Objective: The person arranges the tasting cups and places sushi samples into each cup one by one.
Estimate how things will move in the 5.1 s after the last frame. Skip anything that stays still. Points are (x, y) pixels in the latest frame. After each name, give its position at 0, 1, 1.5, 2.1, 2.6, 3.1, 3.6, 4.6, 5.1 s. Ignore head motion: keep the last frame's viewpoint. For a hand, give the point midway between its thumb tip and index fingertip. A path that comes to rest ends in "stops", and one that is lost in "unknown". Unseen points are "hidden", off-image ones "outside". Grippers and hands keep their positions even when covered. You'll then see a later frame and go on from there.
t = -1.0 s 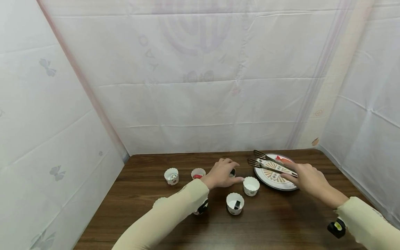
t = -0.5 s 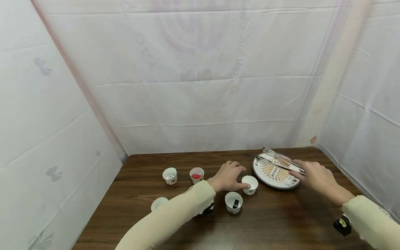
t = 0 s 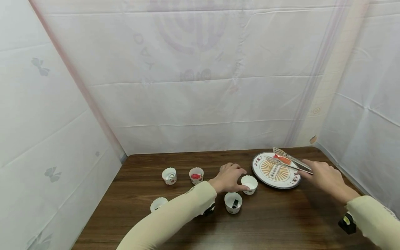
metal serving tongs: (293, 162) (300, 165) (301, 166) (301, 167) (302, 166) (301, 166) (300, 170) (292, 178) (284, 182)
orange shrimp sushi: (283, 160) (283, 160) (283, 160) (283, 160) (284, 160) (281, 158) (277, 160) (266, 172) (258, 179)
right hand: (296, 168) (304, 172) (305, 172) (307, 172) (307, 172) (306, 172) (304, 175) (297, 183) (289, 187)

